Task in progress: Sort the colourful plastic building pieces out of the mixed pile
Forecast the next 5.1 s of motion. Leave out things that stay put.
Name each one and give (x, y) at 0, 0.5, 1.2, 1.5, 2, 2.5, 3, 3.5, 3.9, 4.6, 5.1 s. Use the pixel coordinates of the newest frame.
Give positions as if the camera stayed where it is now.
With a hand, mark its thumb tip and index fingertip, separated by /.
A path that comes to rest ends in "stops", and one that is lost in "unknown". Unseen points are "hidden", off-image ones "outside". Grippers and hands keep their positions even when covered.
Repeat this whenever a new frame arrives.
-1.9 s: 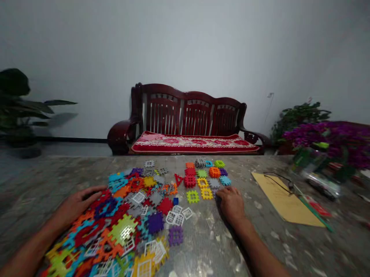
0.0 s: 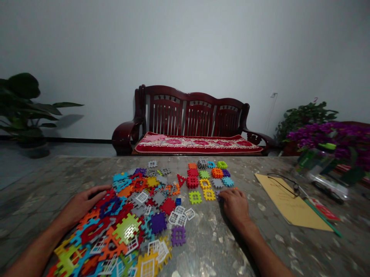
right hand: (225, 199)/(218, 197) (225, 174)/(218, 169) (220, 172)/(217, 172) (221, 172)/(215, 170) (221, 186)/(217, 184) (221, 187)/(218, 185) (221, 195)/(217, 194) (240, 202)/(236, 186) (236, 197)/(232, 190) (204, 194)/(197, 186) (198, 170)/(192, 166)

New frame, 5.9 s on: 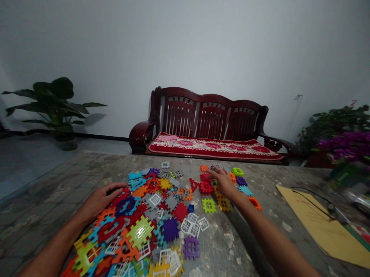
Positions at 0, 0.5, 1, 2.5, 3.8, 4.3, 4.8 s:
right hand: (220, 183)/(207, 170) (216, 184)/(206, 173) (211, 192)/(203, 182) (218, 198)/(214, 197) (221, 189)/(217, 187) (220, 185)/(217, 186) (220, 186)/(218, 185)

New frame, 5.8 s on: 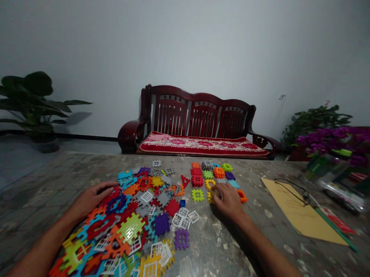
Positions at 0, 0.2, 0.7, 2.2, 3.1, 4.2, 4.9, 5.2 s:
solid red square piece: (172, 206) (172, 206) (172, 206) (173, 206) (173, 204) (171, 202) (173, 201) (176, 196)
right hand: (216, 194)/(213, 189) (215, 201)/(213, 199) (212, 198)/(210, 197) (173, 210)/(177, 203) (173, 210)/(173, 198) (175, 212)/(173, 196) (179, 205)/(170, 197) (183, 202)/(176, 191)

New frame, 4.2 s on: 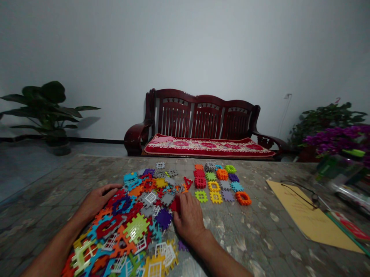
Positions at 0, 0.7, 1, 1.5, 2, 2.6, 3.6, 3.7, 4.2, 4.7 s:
solid red square piece: (175, 204) (176, 202) (179, 198) (189, 196) (184, 199) (184, 199) (180, 203) (178, 204) stops
right hand: (178, 213)/(176, 198) (182, 206)/(173, 198) (186, 203)/(179, 193) (195, 193)/(192, 183) (190, 196)/(188, 187) (191, 200)/(187, 189) (190, 204)/(180, 197) (188, 208)/(176, 198) (186, 211)/(172, 205) (186, 212)/(177, 207)

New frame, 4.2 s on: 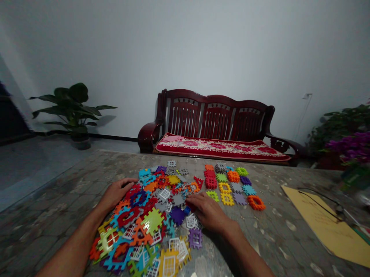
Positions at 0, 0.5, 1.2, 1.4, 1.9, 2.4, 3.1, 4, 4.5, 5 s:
solid red square piece: (190, 204) (190, 205) (203, 183) (209, 171) (209, 170) (209, 170) (209, 170) hidden hidden (209, 173)
right hand: (197, 210)/(184, 203) (198, 211)/(189, 205) (211, 191)/(204, 174) (217, 177)/(212, 163) (214, 172)/(209, 159) (214, 174)/(208, 162) (215, 172)/(208, 164) (199, 179)/(197, 178) (193, 186)/(191, 186) (173, 186)/(175, 190)

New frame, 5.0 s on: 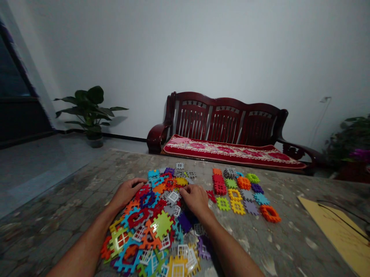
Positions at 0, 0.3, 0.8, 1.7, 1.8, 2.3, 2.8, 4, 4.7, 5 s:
red open frame piece: hidden (186, 192) (195, 199) (193, 199) (193, 196) (202, 196) (196, 198) stops
right hand: (182, 189)/(183, 193) (186, 189)/(186, 193) (206, 200)/(201, 199) (200, 205)/(193, 201) (200, 202)/(194, 196) (206, 194)/(204, 183) (203, 203)/(197, 188) (199, 207)/(193, 193) stops

